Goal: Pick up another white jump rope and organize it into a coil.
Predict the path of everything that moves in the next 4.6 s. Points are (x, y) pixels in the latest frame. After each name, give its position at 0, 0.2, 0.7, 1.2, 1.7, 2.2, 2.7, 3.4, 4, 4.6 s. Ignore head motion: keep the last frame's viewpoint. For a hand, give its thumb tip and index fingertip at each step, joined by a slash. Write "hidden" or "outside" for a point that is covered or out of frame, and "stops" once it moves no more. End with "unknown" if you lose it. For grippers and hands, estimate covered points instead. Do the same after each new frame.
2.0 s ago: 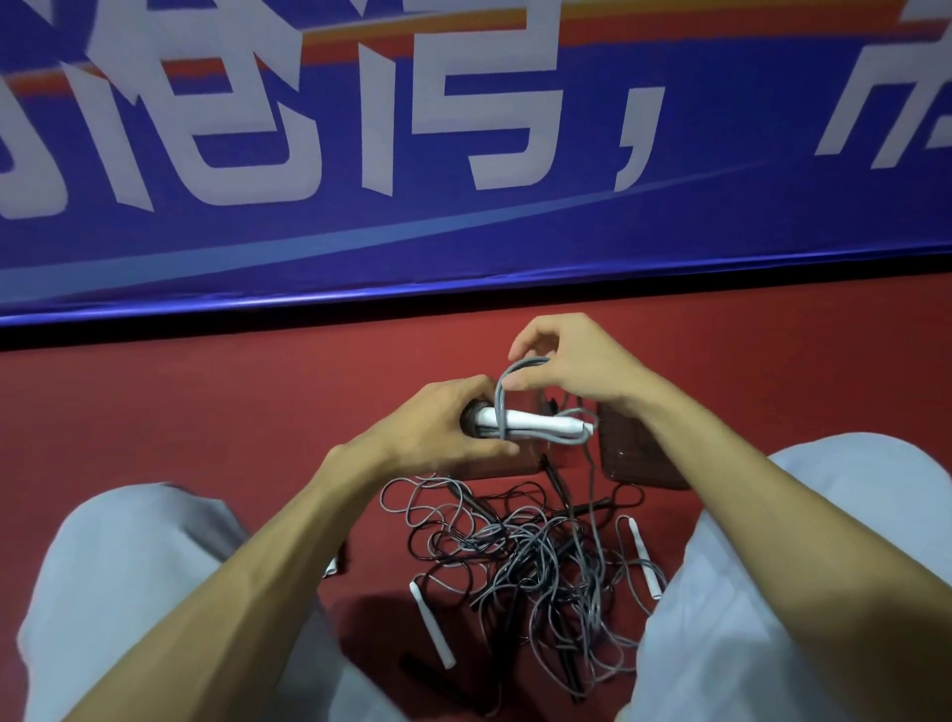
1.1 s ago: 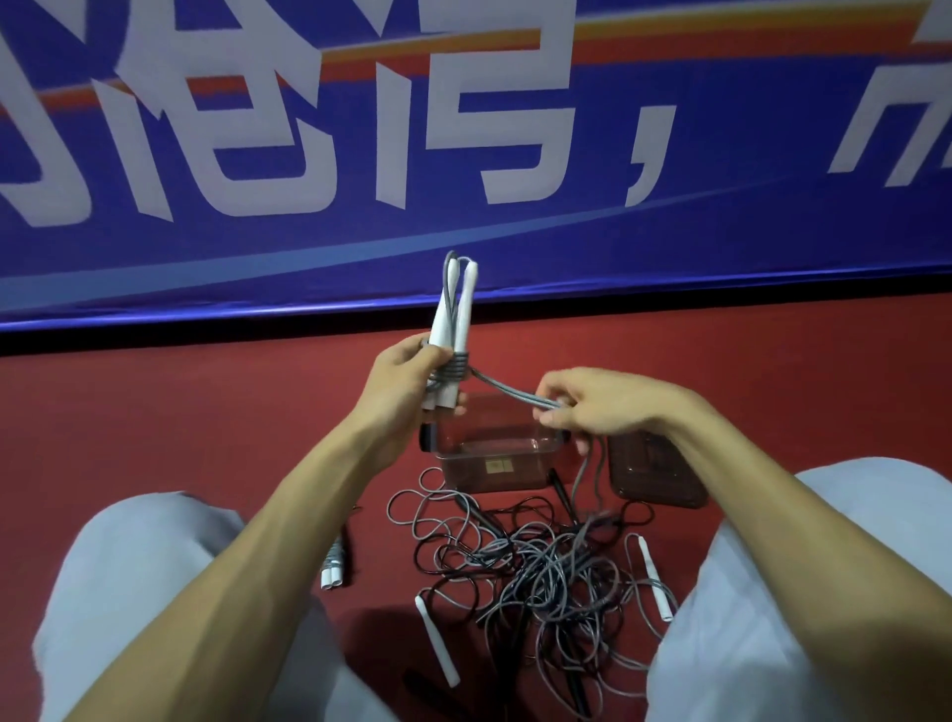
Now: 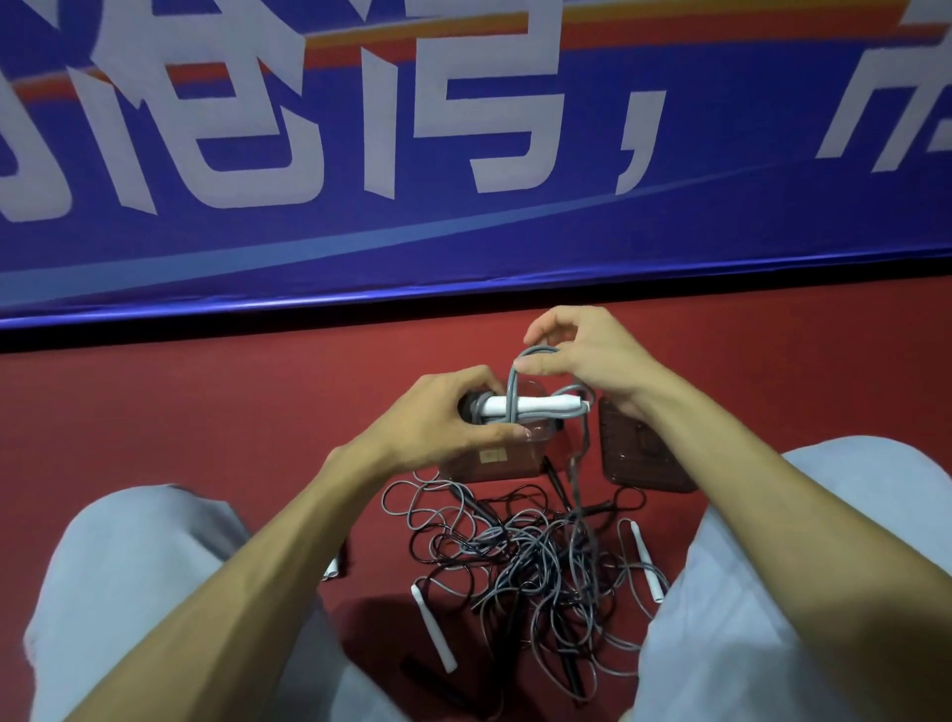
white-handled jump rope with gray cord: (518, 406) (517, 378) (449, 317) (459, 349) (498, 420) (499, 356) (450, 342) (465, 415) (506, 428) (487, 386)
left hand: (528, 430)/(504, 411) (507, 402)/(513, 389) (441, 332)/(462, 297) (460, 367)/(459, 348) (473, 442)/(481, 420) (491, 384)/(496, 375) (453, 339)/(472, 317) (466, 429)/(464, 404) (521, 460)/(489, 440) (488, 401)/(508, 397)
right hand: (512, 371)/(526, 348) (535, 304)/(536, 329) (516, 407)/(519, 409) (516, 373)/(474, 367) (491, 377)/(522, 360) (521, 342)/(513, 354) (528, 406)/(517, 397) (521, 403)/(477, 407) (490, 388)/(536, 378) (524, 357)/(510, 368)

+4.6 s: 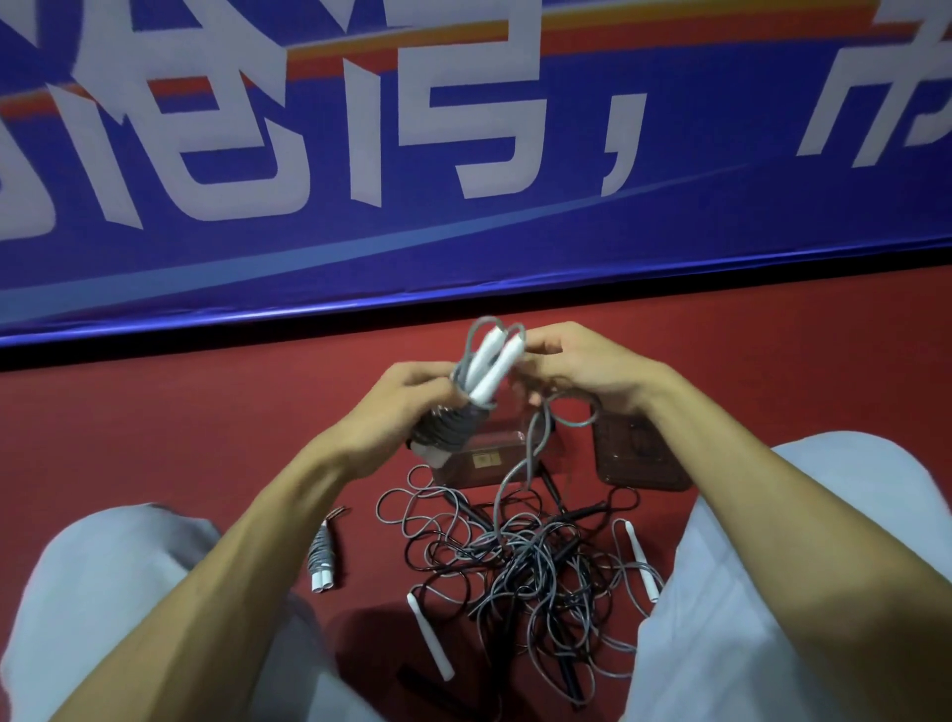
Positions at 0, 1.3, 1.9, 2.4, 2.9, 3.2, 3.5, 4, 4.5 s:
white-handled jump rope with gray cord: (470, 393) (368, 354) (492, 455) (491, 393) (411, 367) (405, 363) (444, 374) (480, 435) (472, 383)
left hand: (470, 409)/(491, 403) (374, 338)/(366, 337) (471, 472)/(468, 466) (490, 411)/(494, 408) (405, 335)/(425, 346) (403, 337)/(407, 336) (452, 390)/(439, 361) (488, 461)/(495, 434) (480, 401)/(485, 375)
right hand: (506, 363)/(493, 374) (491, 399)/(481, 416) (478, 389)/(480, 391) (514, 358)/(518, 362) (500, 374)/(490, 385) (484, 389)/(497, 412) (493, 391)/(474, 391) (480, 382)/(478, 378) (515, 363)/(499, 379)

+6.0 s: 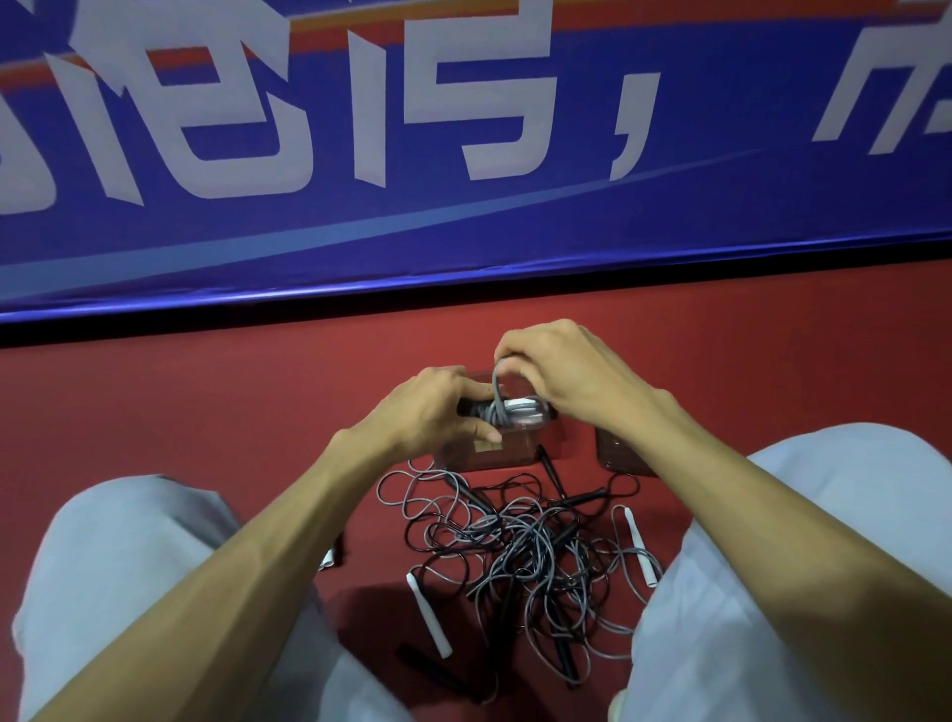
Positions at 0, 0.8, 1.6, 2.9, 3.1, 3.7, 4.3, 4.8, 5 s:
white-handled jump rope with gray cord: (498, 411) (480, 392) (442, 379) (460, 366) (460, 386) (441, 410) (365, 426) (300, 482) (291, 498)
left hand: (507, 440)/(495, 419) (496, 373)/(506, 329) (457, 335)/(459, 322) (481, 380)/(479, 333) (478, 396)/(486, 356) (475, 400)/(478, 373) (385, 441)/(380, 414) (318, 477)/(305, 471) (316, 500)/(300, 497)
right hand: (494, 364)/(497, 367) (521, 340)/(546, 380) (514, 330)/(529, 293) (487, 365)/(473, 337) (474, 392)/(483, 376) (521, 321)/(519, 331) (422, 328)/(425, 340) (370, 442)/(364, 443) (375, 492)/(371, 492)

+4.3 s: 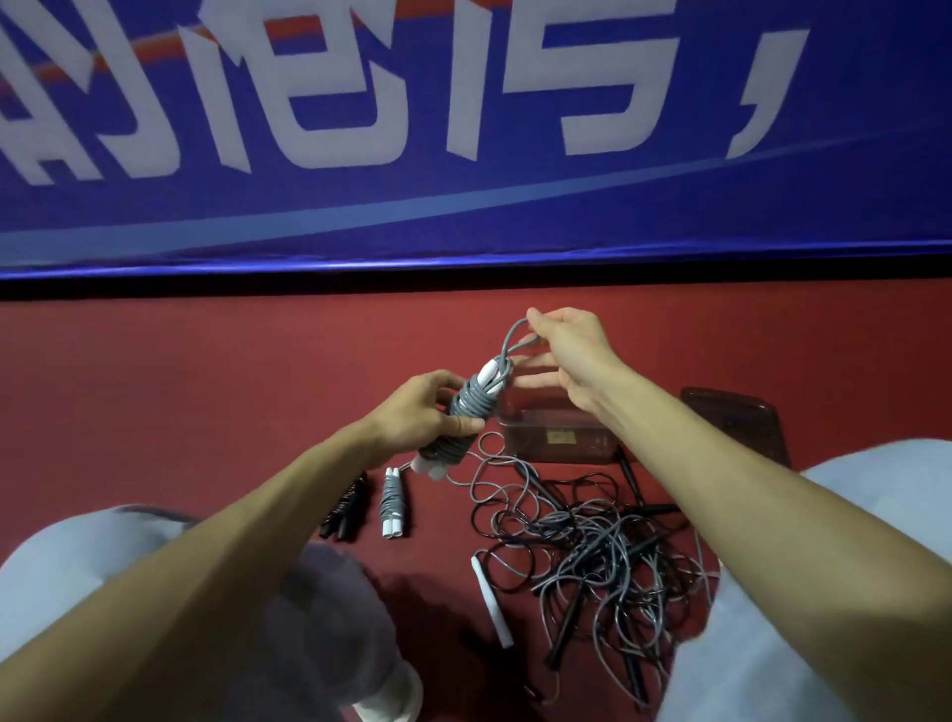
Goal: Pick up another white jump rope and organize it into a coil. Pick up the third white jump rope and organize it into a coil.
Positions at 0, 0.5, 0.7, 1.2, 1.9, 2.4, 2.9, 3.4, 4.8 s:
white-handled jump rope with gray cord: (466, 412) (382, 454) (371, 467) (370, 476) (374, 483) hidden hidden hidden hidden
white-handled jump rope with gray cord: (492, 603) (492, 603) (492, 603) (490, 605) (500, 470) (582, 348) (564, 324) (541, 320) (559, 303)
left hand: (478, 428)/(473, 398) (398, 451)/(386, 442) (392, 472)/(378, 467) (379, 507)/(390, 495) (503, 468)/(501, 461) (600, 338)/(604, 332) (592, 314)/(596, 305) (558, 268)/(580, 272) (539, 258)/(554, 267)
right hand: (527, 312)/(529, 326) (451, 423)/(446, 423) (450, 472)/(446, 471) (462, 566)/(467, 557) (514, 433)/(511, 434) (616, 287)/(610, 284) (622, 283)/(608, 324) (587, 360)/(588, 360) (579, 393)/(559, 375)

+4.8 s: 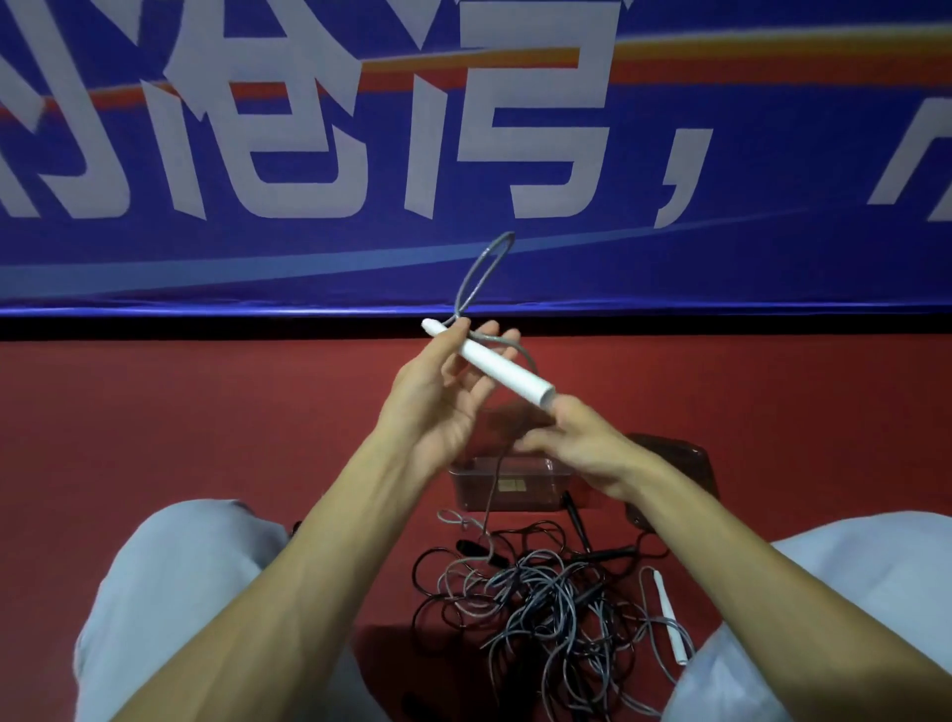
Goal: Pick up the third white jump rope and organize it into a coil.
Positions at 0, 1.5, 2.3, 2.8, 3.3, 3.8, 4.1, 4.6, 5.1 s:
white-handled jump rope with gray cord: (491, 363) (496, 398) (476, 408) (532, 451) (500, 381) (466, 361) (486, 411) (528, 442) (504, 378)
left hand: (474, 322)/(487, 331) (495, 350)/(503, 363) (497, 370)/(502, 373) (558, 418)/(561, 424) (490, 328)/(505, 327) (449, 319)/(460, 318) (507, 378)/(520, 374) (554, 410)/(553, 419) (495, 331)/(502, 336)
right hand: (515, 444)/(495, 428) (563, 360)/(555, 353) (553, 369)/(546, 363) (608, 325)/(607, 320) (547, 369)/(539, 371) (520, 423)/(514, 425) (552, 377)/(544, 376) (597, 323)/(589, 324) (547, 386)/(529, 386)

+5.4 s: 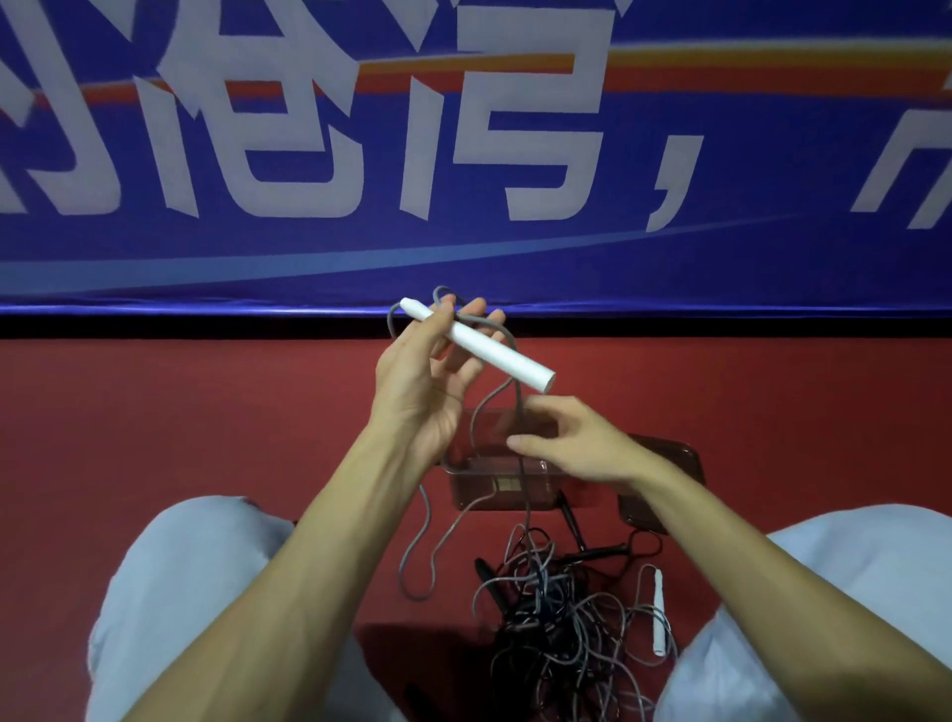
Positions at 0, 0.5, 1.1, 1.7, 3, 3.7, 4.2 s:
white-handled jump rope with gray cord: (479, 345) (477, 387) (531, 425) (484, 358) (535, 432) (464, 331) (486, 397)
left hand: (455, 302)/(465, 302) (478, 346)/(485, 343) (543, 391)/(546, 395) (468, 316)/(473, 317) (547, 392)/(548, 402) (443, 297)/(452, 295) (491, 355)/(496, 347)
right hand: (512, 441)/(505, 434) (560, 369)/(554, 347) (606, 299)/(616, 292) (539, 424)/(517, 406) (632, 298)/(636, 290) (515, 429)/(495, 397) (553, 366)/(551, 346)

